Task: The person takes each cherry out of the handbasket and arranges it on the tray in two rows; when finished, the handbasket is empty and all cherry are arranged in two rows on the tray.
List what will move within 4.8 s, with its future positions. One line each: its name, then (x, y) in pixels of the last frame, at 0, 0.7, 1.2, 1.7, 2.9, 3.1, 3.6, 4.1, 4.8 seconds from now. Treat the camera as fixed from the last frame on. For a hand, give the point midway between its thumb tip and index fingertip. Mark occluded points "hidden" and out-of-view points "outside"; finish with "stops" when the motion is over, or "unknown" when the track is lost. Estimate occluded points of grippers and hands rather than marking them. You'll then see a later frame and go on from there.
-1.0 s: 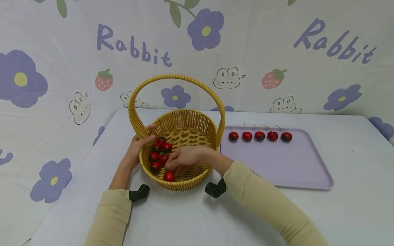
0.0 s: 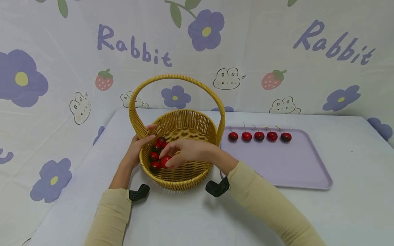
red cherry: (166, 162) (182, 152) (201, 147) (231, 133) (296, 119) (298, 122) (300, 132) (300, 136) (298, 138)
right hand: (171, 159) (184, 149) (203, 145) (230, 131) (289, 117) (290, 120) (292, 129) (293, 133) (292, 135)

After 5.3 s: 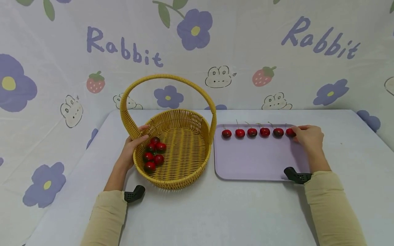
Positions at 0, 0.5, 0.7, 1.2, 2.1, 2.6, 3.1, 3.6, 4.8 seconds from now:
right hand: (289, 128) (297, 124) (299, 120) (293, 111) (261, 116) (238, 129) (210, 140) (186, 138) (166, 147)

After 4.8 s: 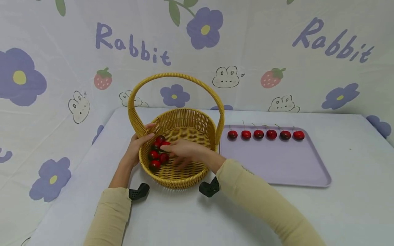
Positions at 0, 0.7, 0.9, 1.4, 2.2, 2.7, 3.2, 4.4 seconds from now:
dark red cherry: (164, 158) (159, 167) (159, 168) (161, 161) (176, 142) (210, 135) (244, 131) (232, 150)
red cherry: (155, 165) (165, 175) (165, 168) stops
right hand: (171, 147) (168, 163) (166, 165) (165, 160) (180, 141) (214, 133) (244, 129) (233, 145)

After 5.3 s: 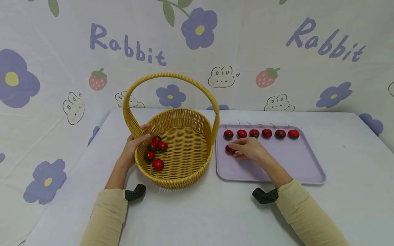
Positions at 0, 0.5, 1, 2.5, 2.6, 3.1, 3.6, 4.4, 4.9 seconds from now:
red cherry: (158, 165) (158, 165) (158, 165) (158, 165) (158, 165) (158, 165) (158, 165) (152, 171) (154, 172)
right hand: (230, 143) (230, 144) (233, 140) (189, 146) (185, 146) (172, 147) (165, 152) (163, 166) (163, 171)

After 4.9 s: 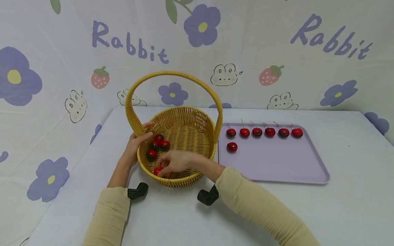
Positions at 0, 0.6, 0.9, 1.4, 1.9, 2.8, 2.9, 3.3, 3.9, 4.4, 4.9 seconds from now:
red cherry: (158, 172) (162, 159) (167, 151) (177, 153) (185, 152) (223, 162) (227, 163) (241, 158) (247, 152) stops
right hand: (165, 169) (166, 156) (172, 149) (181, 148) (189, 148) (223, 155) (227, 156) (239, 154) (245, 147) stops

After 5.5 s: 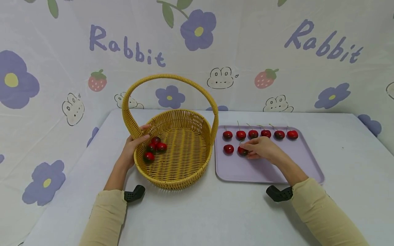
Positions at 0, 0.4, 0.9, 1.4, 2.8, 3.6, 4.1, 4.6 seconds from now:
right hand: (242, 145) (245, 143) (250, 136) (238, 137) (178, 143) (161, 143) (156, 142) (152, 154)

